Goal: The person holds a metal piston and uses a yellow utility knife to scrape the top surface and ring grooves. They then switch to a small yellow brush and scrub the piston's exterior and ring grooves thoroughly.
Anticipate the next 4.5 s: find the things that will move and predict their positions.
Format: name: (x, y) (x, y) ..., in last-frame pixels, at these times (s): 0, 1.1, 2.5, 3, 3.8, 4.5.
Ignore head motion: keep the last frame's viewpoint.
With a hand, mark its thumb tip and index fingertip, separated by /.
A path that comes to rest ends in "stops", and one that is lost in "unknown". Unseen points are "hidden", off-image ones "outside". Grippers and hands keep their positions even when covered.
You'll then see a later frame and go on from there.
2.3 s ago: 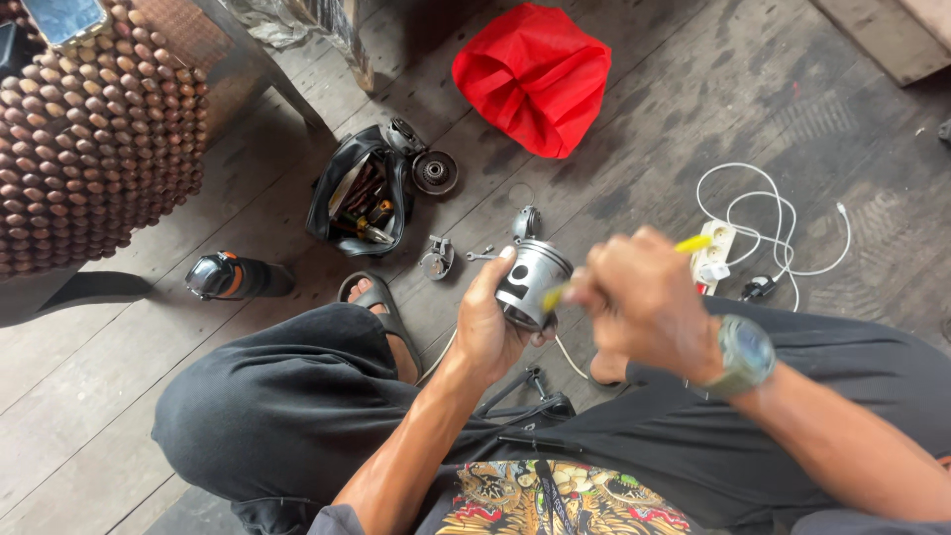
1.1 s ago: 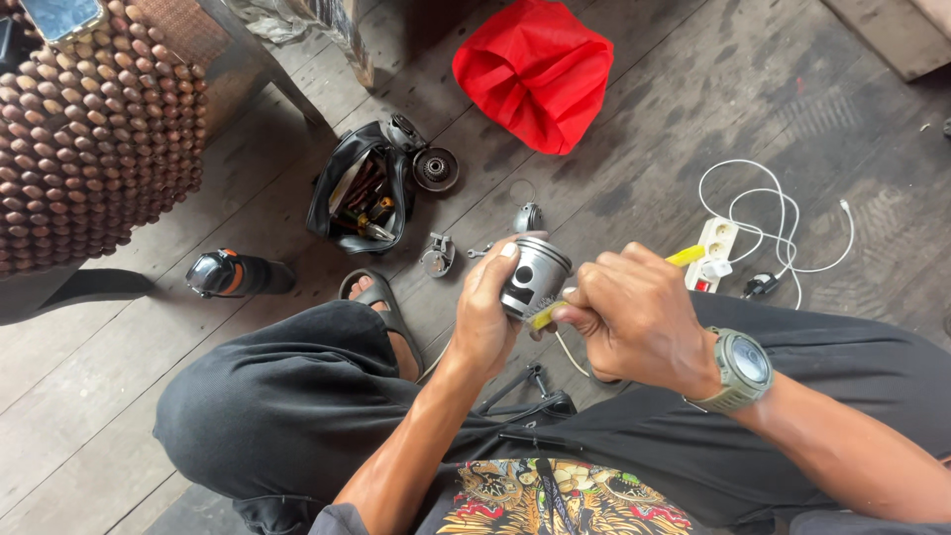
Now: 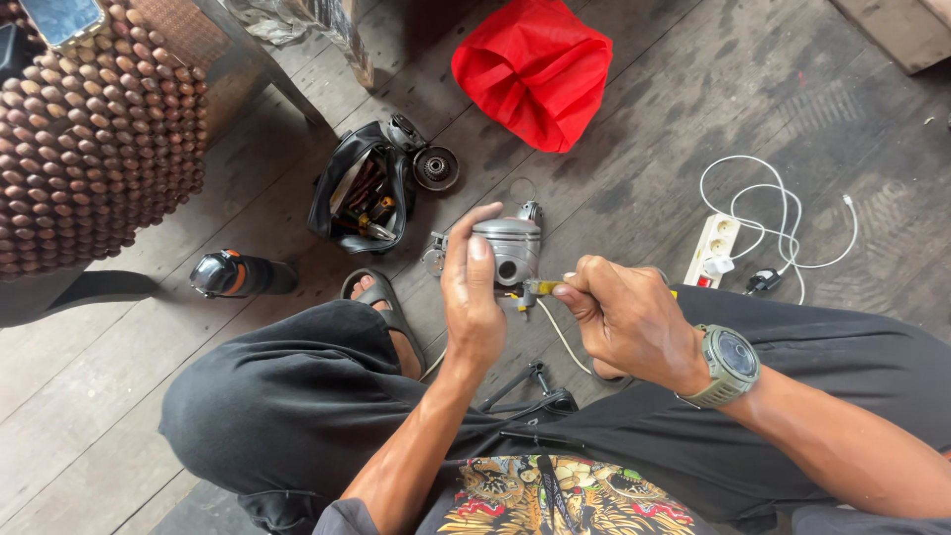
silver metal piston: (508, 256) (512, 256) (481, 300) (489, 302) (500, 303) (510, 307)
small yellow-handled brush: (597, 291) (600, 285) (560, 280) (559, 287) (572, 286) (586, 282)
left hand: (480, 243)/(502, 205) (485, 250)/(501, 207) (428, 290)/(464, 260) (448, 290)/(469, 267) (453, 294)/(478, 270) (463, 292)/(490, 270)
right hand: (566, 287)/(584, 301) (572, 284)/(589, 293) (520, 284)/(537, 291) (510, 295)/(535, 306) (518, 297)/(548, 309) (527, 295)/(559, 305)

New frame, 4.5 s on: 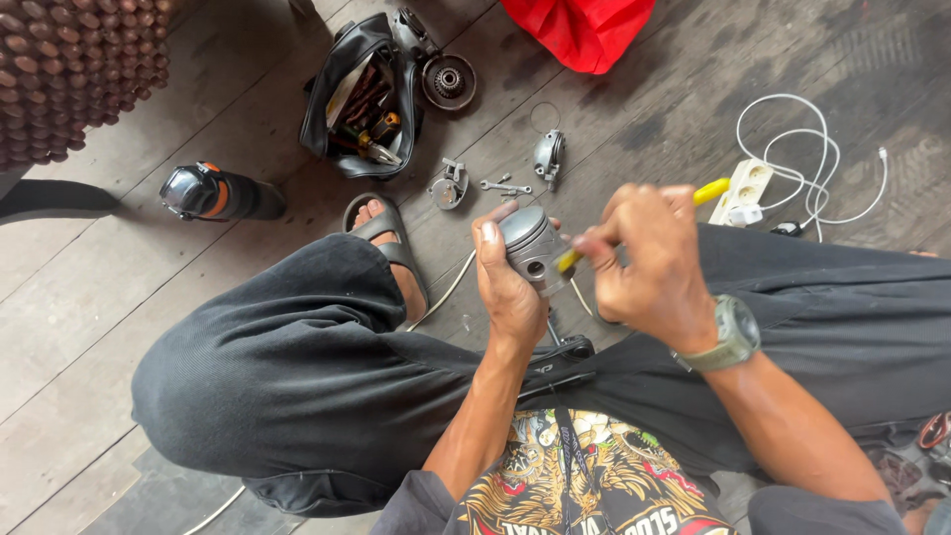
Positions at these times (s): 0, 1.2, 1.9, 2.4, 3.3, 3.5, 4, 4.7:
small yellow-handled brush: (639, 227) (635, 248) (649, 242) (650, 235) (640, 235) (634, 242) (663, 221) (653, 228)
left hand: (484, 230)/(513, 207) (493, 218)/(540, 203) (484, 220)/(539, 203) (480, 219)/(528, 199) (483, 223)/(507, 206) (483, 224)/(504, 206) (481, 222)/(511, 195) (483, 223)/(512, 200)
right hand: (567, 238)/(602, 252) (565, 270)/(597, 279) (584, 259)/(615, 266) (585, 253)/(614, 260) (573, 251)/(605, 259) (565, 263)/(594, 267) (604, 224)/(635, 242) (592, 238)/(621, 250)

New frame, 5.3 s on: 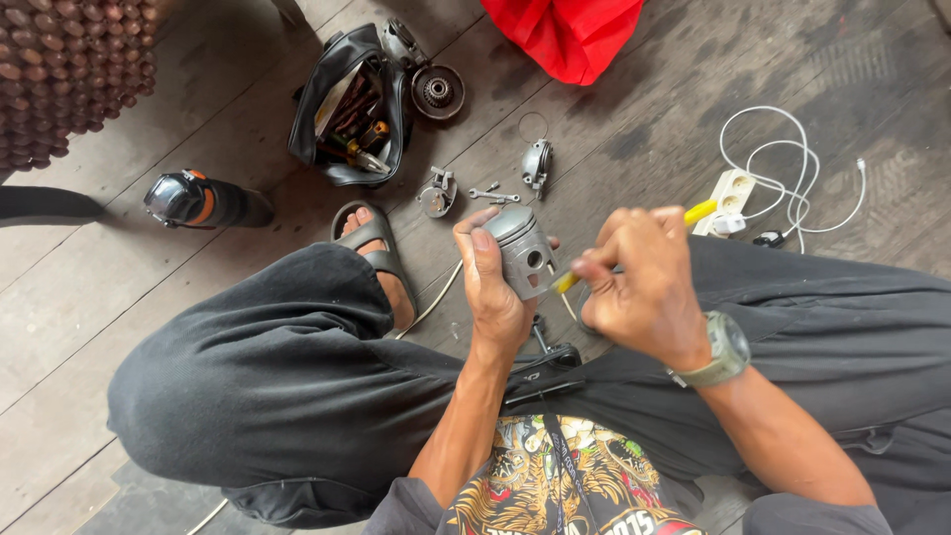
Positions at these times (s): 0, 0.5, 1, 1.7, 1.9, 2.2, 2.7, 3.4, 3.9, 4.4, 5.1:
small yellow-handled brush: (633, 247) (631, 242) (638, 241) (670, 217) (651, 232) (646, 235) (641, 237) (668, 219) (638, 235) (636, 238) (627, 248)
right hand: (568, 263)/(597, 270) (570, 255)/(599, 265) (568, 259)/(599, 266) (614, 215)/(639, 235) (591, 237)/(621, 252) (580, 237)/(608, 255) (575, 249)/(605, 257) (628, 212)/(645, 234) (582, 238)/(611, 252) (570, 248)/(601, 261) (555, 262)/(588, 272)

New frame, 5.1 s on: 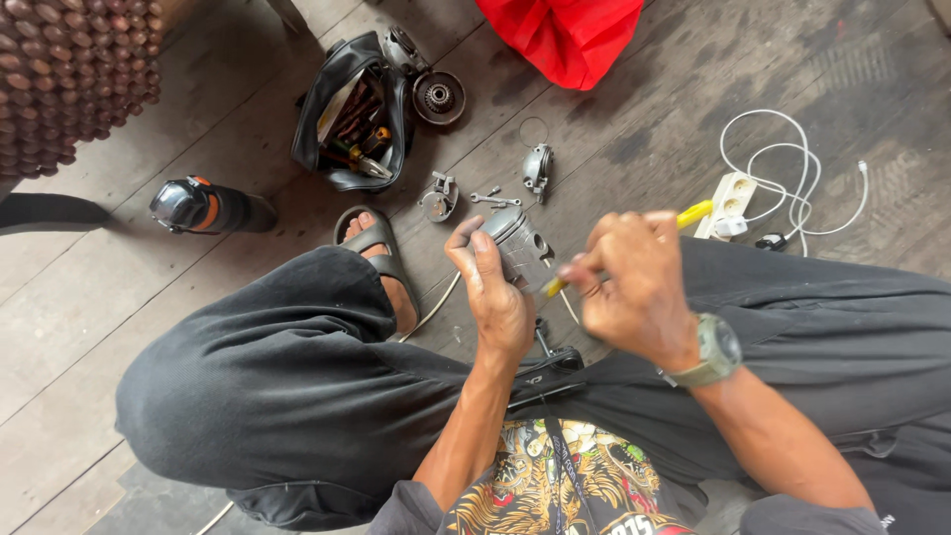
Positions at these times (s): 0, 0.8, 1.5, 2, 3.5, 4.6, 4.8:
silver metal piston: (522, 250) (525, 247) (531, 249) (528, 250) (510, 239) stops
small yellow-handled brush: (624, 251) (636, 236) (632, 243) (660, 226) (564, 276) (566, 290) (569, 298)
left hand: (474, 245)/(480, 223) (471, 234)/(490, 204) (482, 228)/(506, 201) (477, 236)/(512, 206) (476, 228)/(485, 190) stops
right hand: (553, 266)/(586, 276) (564, 256)/(597, 261) (556, 265)/(596, 272) (632, 205)/(643, 233) (543, 268)/(555, 267) (543, 281)/(553, 285) (546, 288)/(555, 292)

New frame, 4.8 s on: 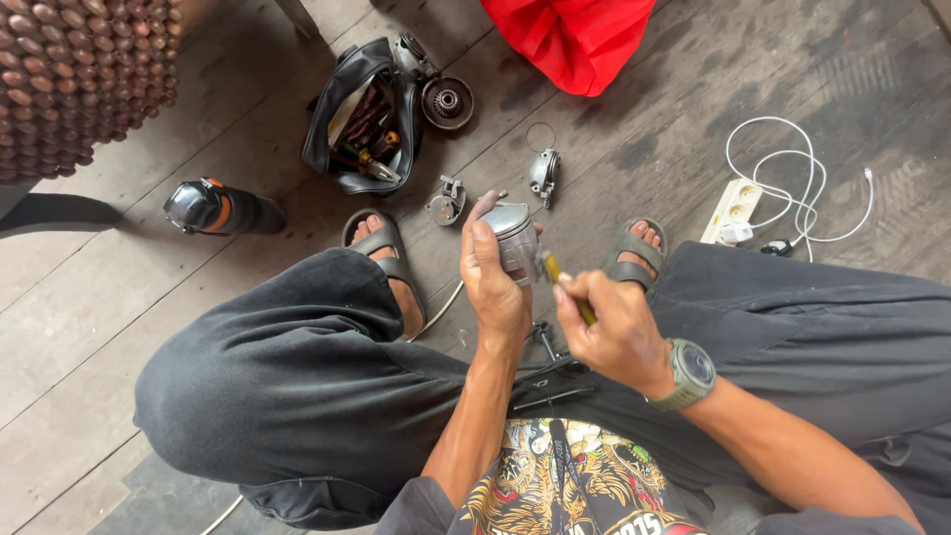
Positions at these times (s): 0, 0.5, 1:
small yellow-handled brush: (578, 300) (576, 279) (575, 304)
right hand: (555, 290)/(564, 294) (555, 268)/(565, 273) (558, 296)/(567, 302)

